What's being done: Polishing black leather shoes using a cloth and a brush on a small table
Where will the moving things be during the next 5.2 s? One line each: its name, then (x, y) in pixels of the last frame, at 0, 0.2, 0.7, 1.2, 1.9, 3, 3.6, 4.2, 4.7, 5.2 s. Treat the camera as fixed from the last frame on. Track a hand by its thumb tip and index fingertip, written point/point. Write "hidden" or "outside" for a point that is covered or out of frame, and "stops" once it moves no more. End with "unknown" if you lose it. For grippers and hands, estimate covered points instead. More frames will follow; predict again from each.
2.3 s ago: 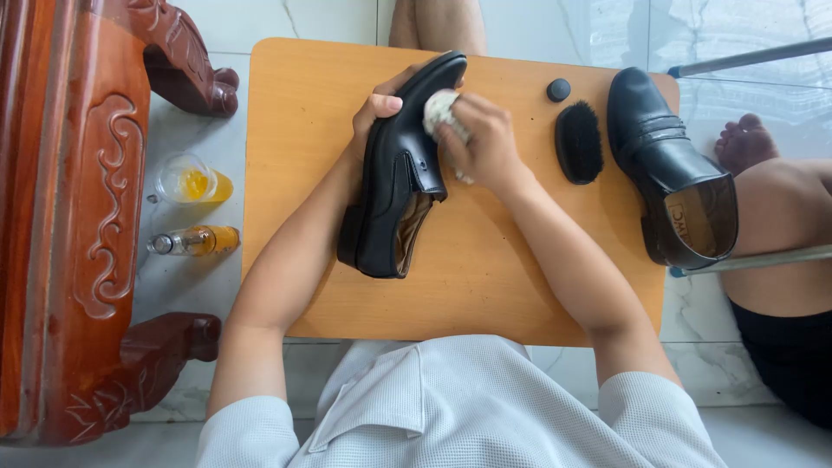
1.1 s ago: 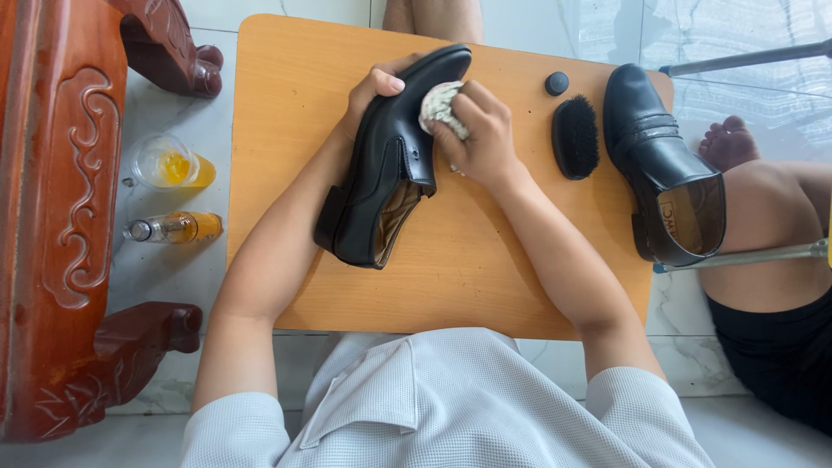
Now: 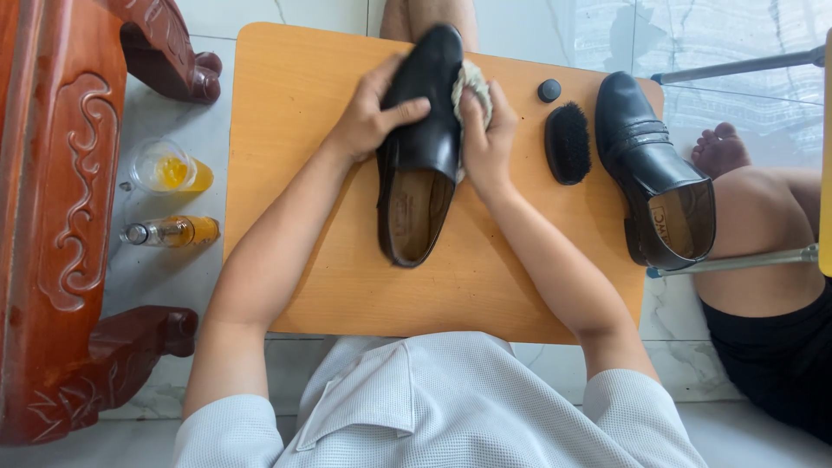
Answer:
plain black leather shoe: (420, 146) (404, 116) (390, 114) (456, 114) (450, 81) (448, 91) (447, 115) (453, 105) (431, 131) (426, 139)
crumpled white cloth: (471, 97) (449, 116) (424, 145) (507, 81) (419, 112) (422, 121) (390, 168) (407, 154) (469, 95) (459, 119)
left hand: (426, 109)/(428, 64) (405, 74)/(396, 30) (390, 68)/(374, 29) (471, 161)/(437, 36) (427, 112)/(442, 71) (433, 101)/(442, 102) (433, 119)/(444, 105) (427, 119)/(442, 104) (426, 108)/(443, 105) (423, 113)/(449, 97)
right hand: (465, 98)/(460, 104) (446, 110)/(430, 105) (417, 143)/(418, 149) (519, 68)/(499, 70) (415, 131)/(428, 114) (421, 129)/(440, 125) (391, 195)/(411, 180) (408, 170)/(396, 158) (433, 131)/(442, 143) (437, 122)/(436, 82)

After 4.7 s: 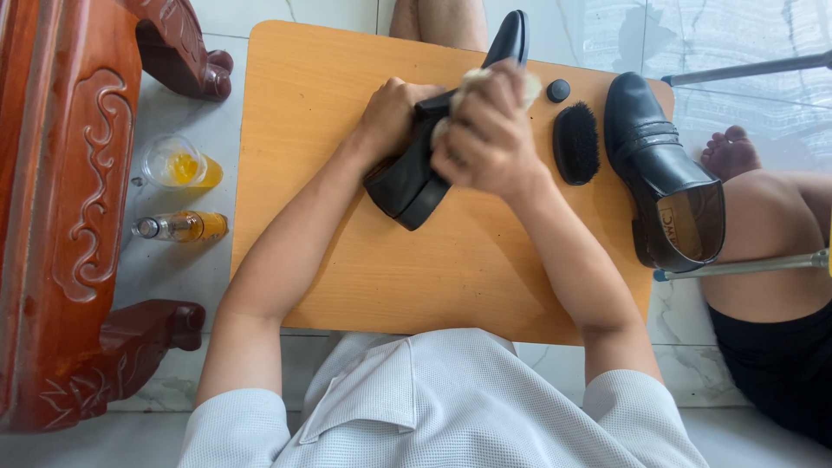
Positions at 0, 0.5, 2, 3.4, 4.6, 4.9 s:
plain black leather shoe: (435, 130) (430, 138) (444, 136) (438, 158) (415, 92) (425, 108)
crumpled white cloth: (474, 94) (464, 117) (485, 66) (449, 90) (450, 85) (475, 79)
left hand: (431, 107)/(448, 104) (428, 112)/(454, 96) (422, 107)/(447, 99) (443, 142)/(447, 62) (412, 100)/(413, 25) (397, 110)/(421, 68)
right hand: (438, 130)/(447, 141) (442, 121)/(441, 81) (475, 84)/(467, 44) (434, 121)/(426, 68) (451, 99)/(459, 56) (467, 79)/(466, 47)

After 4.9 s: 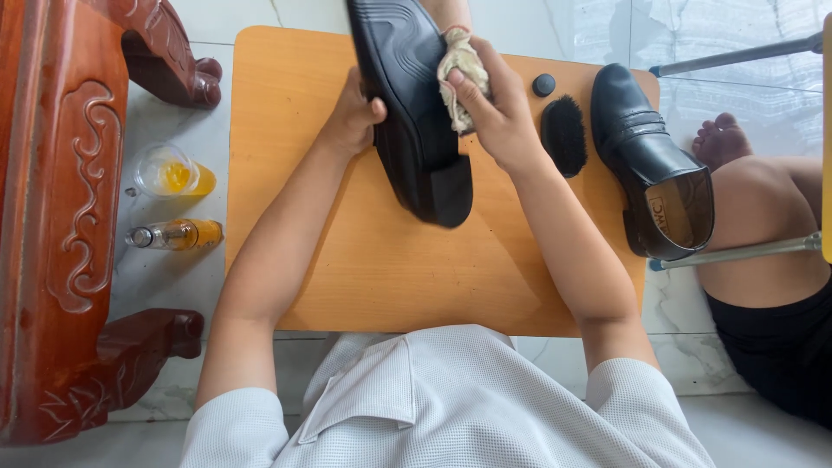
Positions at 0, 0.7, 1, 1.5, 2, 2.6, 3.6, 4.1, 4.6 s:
plain black leather shoe: (412, 107) (376, 188) (364, 184) (367, 153) (378, 89) (378, 95) (402, 103) (409, 101) (415, 120)
crumpled white cloth: (459, 75) (392, 101) (388, 101) (386, 111) (381, 126) (372, 152) (366, 180) (384, 185) (453, 134)
left hand: (384, 110)/(406, 67) (357, 60)/(396, 51) (369, 60)/(411, 56) (372, 59)/(419, 54) (368, 55)/(408, 58) (351, 32)/(384, 35) (388, 47)/(399, 44) (403, 62)/(394, 38) (426, 74)/(403, 41)
right hand: (451, 76)/(449, 44) (380, 162)/(364, 118) (369, 163)/(352, 122) (365, 164)/(360, 104) (368, 184)/(344, 148) (364, 214)/(337, 192) (358, 232)/(339, 219) (359, 200)/(357, 193) (427, 135)/(447, 98)

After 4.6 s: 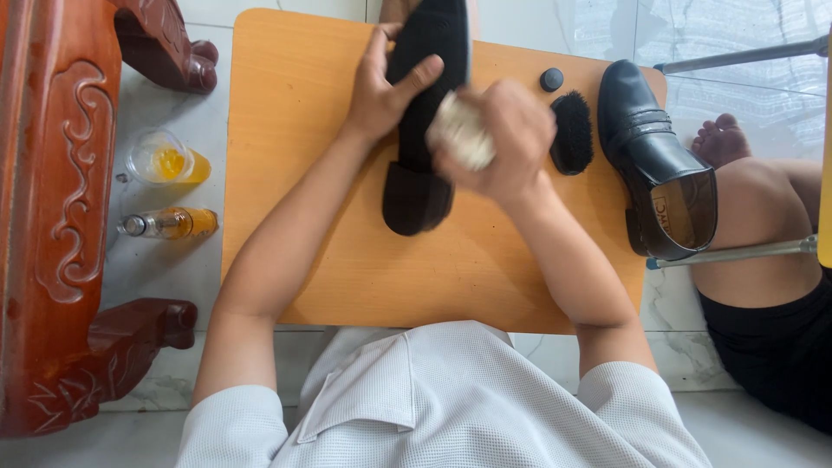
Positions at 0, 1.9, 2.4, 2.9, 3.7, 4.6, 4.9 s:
plain black leather shoe: (422, 114) (441, 193) (438, 167) (450, 172) (451, 142) (447, 141) (486, 144)
crumpled white cloth: (462, 130) (288, 71) stops
black shoe brush: (571, 133) (571, 133) (571, 133) (571, 133) (535, 118) (559, 111) (541, 118)
left hand: (435, 68)/(411, 32) (451, 138)/(454, 125) (453, 130)/(445, 117) (475, 126)/(477, 96) (444, 95)/(444, 54) (437, 92)/(439, 66) (459, 119)/(455, 55)

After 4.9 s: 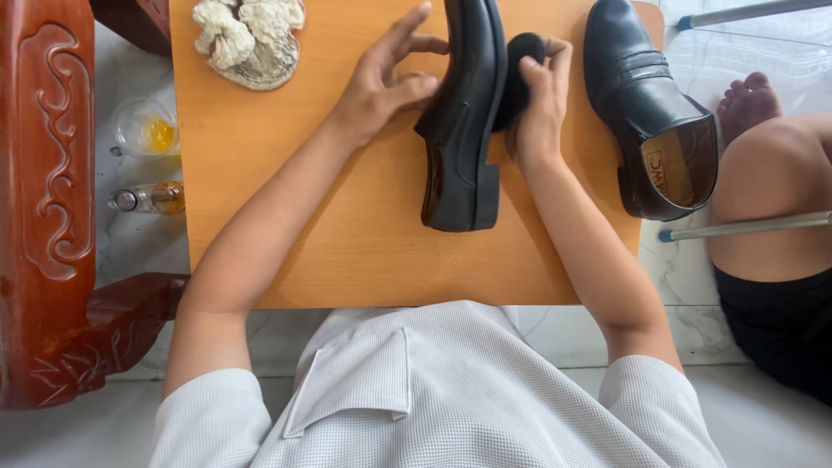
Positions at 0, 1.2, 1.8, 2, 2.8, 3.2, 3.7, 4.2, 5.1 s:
plain black leather shoe: (464, 110) (396, 132) (389, 167) (392, 163) (392, 175) (389, 181) (389, 185) (389, 179) (426, 144)
black shoe brush: (519, 78) (487, 79) (449, 152) (498, 72) (496, 77) (502, 59) (511, 70) (491, 93) (539, 56)
left hand: (430, 83)/(427, 8) (389, 91)/(440, 71) (421, 100)/(433, 116) (422, 110)/(447, 119) (420, 127)/(433, 137) (417, 138)/(429, 145) (424, 141)/(429, 150) (423, 128)/(429, 132) (389, 61)/outside
right hand: (528, 69)/(531, 50) (459, 101)/(487, 51) (434, 173)/(448, 121) (479, 93)/(505, 43) (483, 93)/(509, 43) (495, 74)/(517, 29) (509, 81)/(519, 43) (484, 109)/(503, 54) (551, 61)/(524, 47)

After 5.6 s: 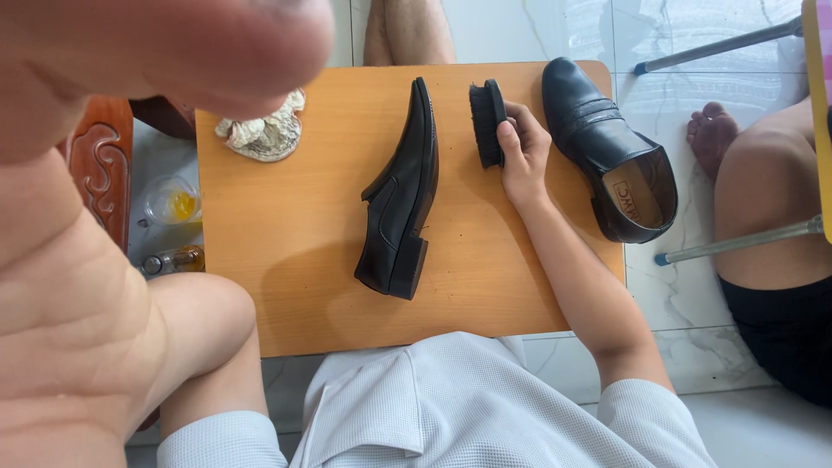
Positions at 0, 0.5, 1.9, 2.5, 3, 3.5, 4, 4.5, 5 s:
black shoe brush: (487, 124) (488, 120) (447, 163) (441, 169) (444, 180) (441, 168) (437, 179) (447, 146) (442, 164)
left hand: (345, 101)/(332, 8) (281, 46)/outside (402, 135)/(401, 110) (398, 121)/(401, 111) (411, 132)/(405, 118) stops
right hand: (506, 120)/(489, 108) (505, 114)/(490, 103) (456, 196)/(456, 135) (432, 199)/(446, 141) (432, 207)/(442, 145) (432, 200)/(442, 140) (433, 202)/(445, 136) (440, 183)/(453, 118) (432, 194)/(443, 126)

